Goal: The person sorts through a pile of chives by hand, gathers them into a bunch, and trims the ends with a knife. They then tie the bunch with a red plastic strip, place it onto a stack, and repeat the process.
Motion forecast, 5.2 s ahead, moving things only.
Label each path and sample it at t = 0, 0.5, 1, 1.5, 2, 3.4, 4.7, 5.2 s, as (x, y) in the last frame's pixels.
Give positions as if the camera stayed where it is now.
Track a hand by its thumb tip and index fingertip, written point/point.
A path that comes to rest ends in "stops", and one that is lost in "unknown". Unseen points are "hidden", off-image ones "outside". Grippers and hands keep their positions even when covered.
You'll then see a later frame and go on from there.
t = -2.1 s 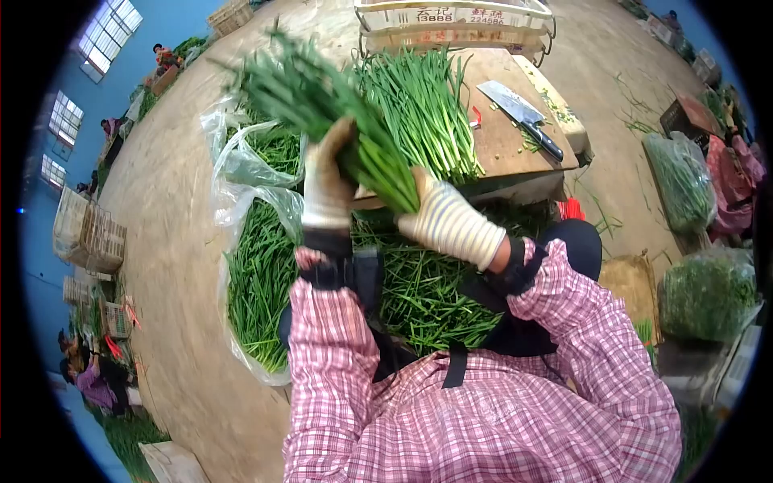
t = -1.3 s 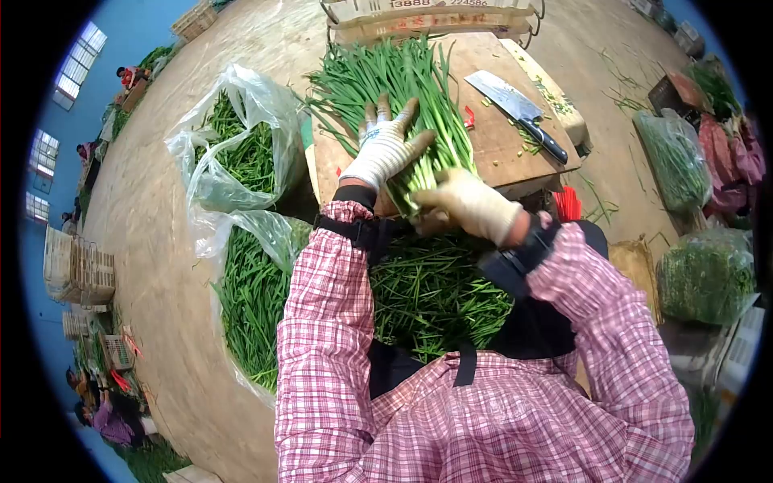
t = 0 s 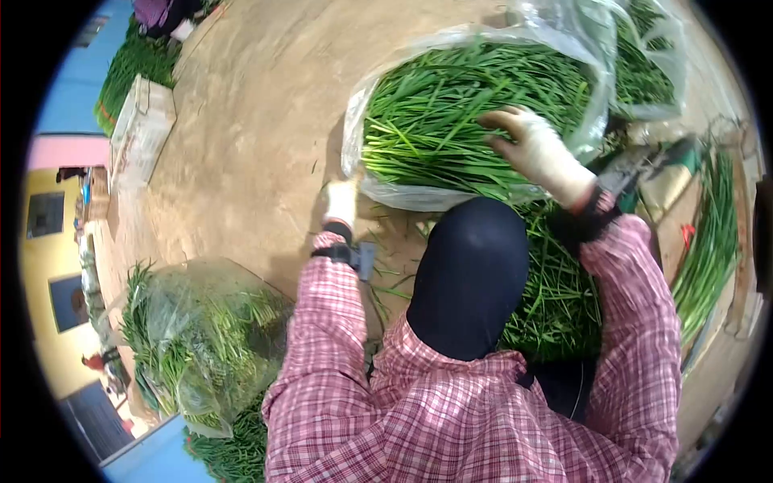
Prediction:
small bunch of green chives: hidden (432, 126) (438, 107) (622, 2) (718, 235) (549, 276) (526, 305) (532, 283)
left hand: (360, 158)/(337, 163) (363, 174)/(377, 176) (379, 138)/(370, 126) (402, 151)/(401, 134) unknown
right hand: (486, 136)/(484, 116) (384, 168)/(383, 139) (395, 144)/(392, 114) unknown

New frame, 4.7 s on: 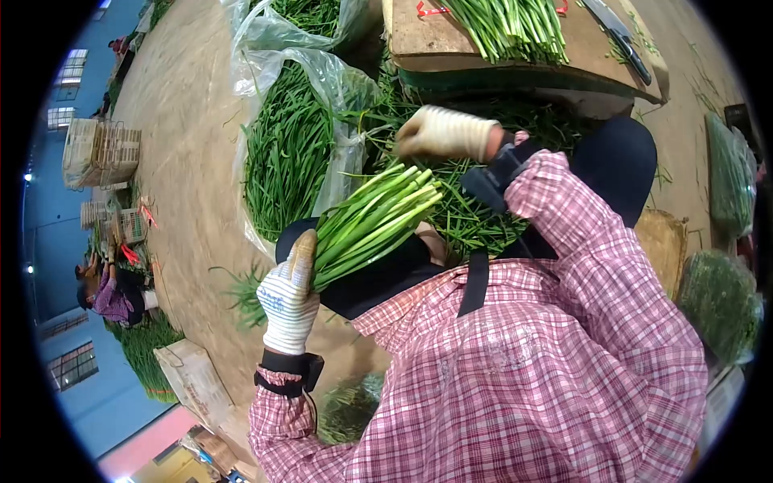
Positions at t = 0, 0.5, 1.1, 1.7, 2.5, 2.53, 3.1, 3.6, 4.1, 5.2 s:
small bunch of green chives: (344, 239) (333, 225) (339, 243) (337, 240) (353, 238) (353, 237) (349, 236) (342, 244) (358, 253) (373, 264)
left hand: (302, 272)/(314, 229) (306, 268)/(305, 219) (340, 270)/(348, 251) (337, 266)/(350, 247) (350, 256)/(365, 243) (353, 257)/(368, 244) (347, 254)/(364, 242) (339, 264)/(364, 254) (355, 274)/(376, 263) (378, 291)/(382, 269)
right hand: (407, 145)/(408, 143) (425, 127)/(434, 133) (393, 211)/(388, 192) (383, 166)/(398, 166) (409, 105)/(414, 117) (394, 122)/(407, 132) (444, 107)/(459, 102) (455, 92)/(458, 72) (390, 140)/(391, 138) (396, 120)/(402, 118)

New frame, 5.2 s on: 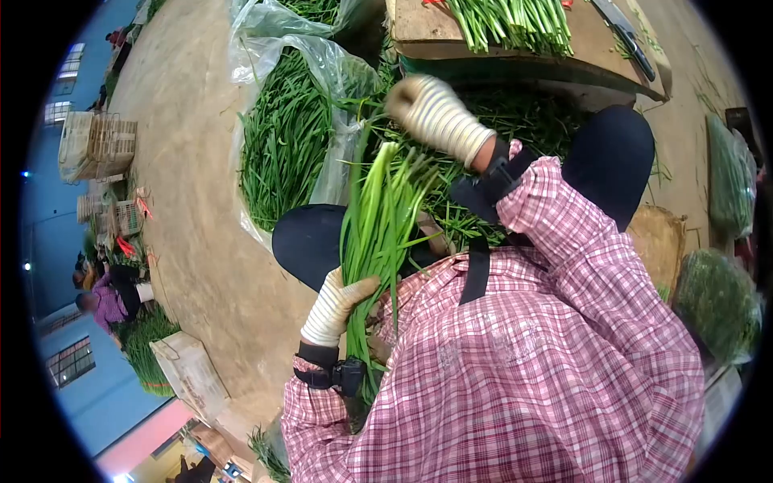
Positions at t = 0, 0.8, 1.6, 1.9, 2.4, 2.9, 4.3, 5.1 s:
small bunch of green chives: (372, 251) (323, 258) (317, 244) (328, 235) (294, 218) (298, 221) (404, 19) (292, 170)
left hand: (378, 279)/(382, 257) (328, 282)/(335, 265) (327, 269)/(330, 253) (334, 264)/(340, 247) (306, 243)/(312, 225) (308, 250)/(316, 229) (390, 164)/(387, 156) (292, 157)/(304, 127)
right hand: (398, 106)/(404, 104) (524, 93)/(527, 87) (419, 61)/(432, 56) (380, 114)/(388, 106) (437, 164)/(431, 149) (443, 129)/(441, 115) outside (476, 250)/(405, 225)

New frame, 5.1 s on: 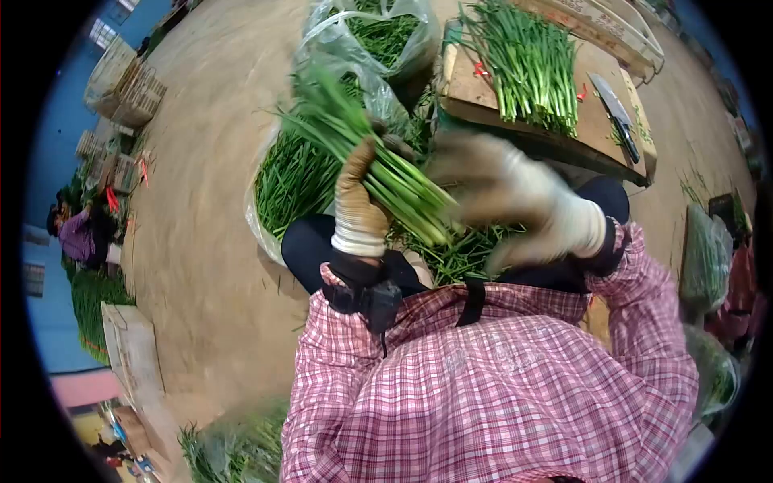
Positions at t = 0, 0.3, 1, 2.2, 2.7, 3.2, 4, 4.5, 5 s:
small bunch of green chives: (362, 155) (363, 125) (370, 115) (465, 36) (512, 51) (524, 46) hidden hidden hidden
large bundle of green chives: (525, 66) (525, 66) (525, 66) (525, 66) (525, 66) (539, 48) (533, 69) (529, 70) (539, 59)
red plastic strip: (581, 93) (581, 93) (581, 93) (581, 93) (581, 93) (581, 93) (581, 93) (581, 89) (582, 74)
left hand: (370, 143)/(384, 127) (379, 108)/(376, 88) (391, 97)/(405, 95) (511, 75)/(516, 72) (514, 55)/(492, 72) (562, 62)/(522, 25) (562, 84)/(548, 43) (474, 78)/(474, 67) (534, 45)/(534, 45)
right hand: (502, 232)/(461, 200) (517, 113)/(478, 94) (513, 130)/(516, 127) (501, 149)/(510, 121) (550, 82)/(547, 86) (541, 75)/(536, 82) (581, 81)/(581, 77) (584, 81)/(580, 79) (581, 70)/(578, 69)

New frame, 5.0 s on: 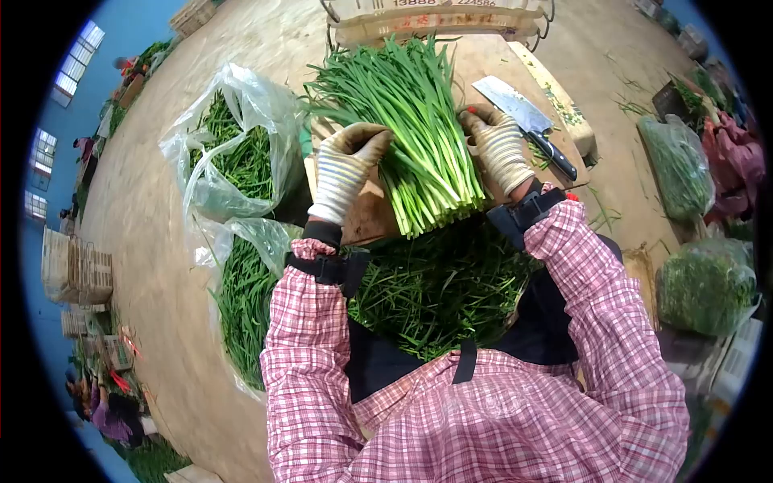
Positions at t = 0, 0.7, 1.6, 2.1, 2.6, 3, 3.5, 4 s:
large bundle of green chives: (405, 133) (391, 141) (379, 139) (382, 124) (384, 130) stops
red plastic strip: (467, 111) (451, 110) (456, 116) (458, 119) (450, 140) (449, 145) (443, 160) (458, 123)
left hand: (387, 132)/(387, 127) (438, 144)/(434, 144) (449, 171)/(448, 168) (458, 113)/(458, 117) (459, 106)/(455, 108) (461, 105)/(456, 107) (457, 122)/(459, 110) (459, 131)/(460, 118)
right hand: (464, 110)/(459, 108) (454, 97)/(452, 101) (456, 123)/(450, 122) (464, 106)/(464, 100) (476, 138)/(468, 124) (467, 144)/(463, 135) (459, 124)/(461, 124) (508, 78)/(497, 84)

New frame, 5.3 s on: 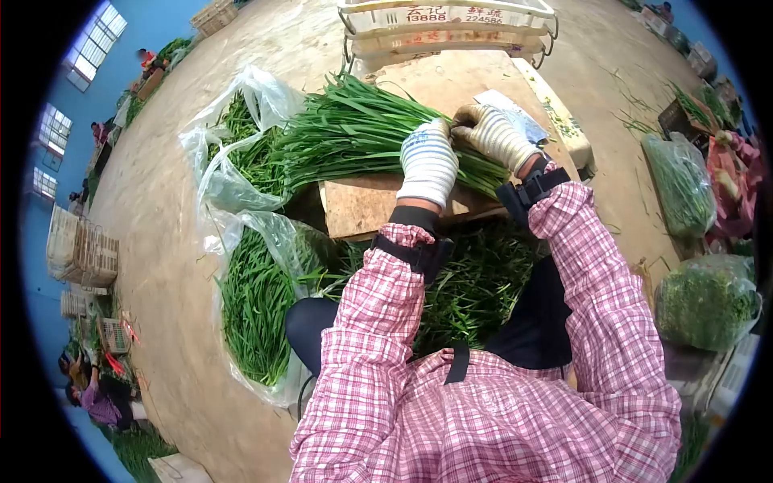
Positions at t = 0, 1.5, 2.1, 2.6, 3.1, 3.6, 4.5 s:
red plastic strip: hidden (444, 154) (439, 167) (442, 158) (447, 147) (454, 140) (447, 151)
left hand: (449, 135)/(444, 130) (439, 131)/(437, 127) (448, 141)/(452, 119) (445, 134)/(443, 116) (432, 128)/(434, 112) (447, 135)/(444, 129) (451, 146)/(461, 127)
right hand: (453, 129)/(454, 121) (458, 135)/(463, 129) (451, 135)/(457, 135) (454, 134)/(456, 126) (459, 118)/(457, 114) (459, 130)/(468, 131) (537, 148)/(541, 142)

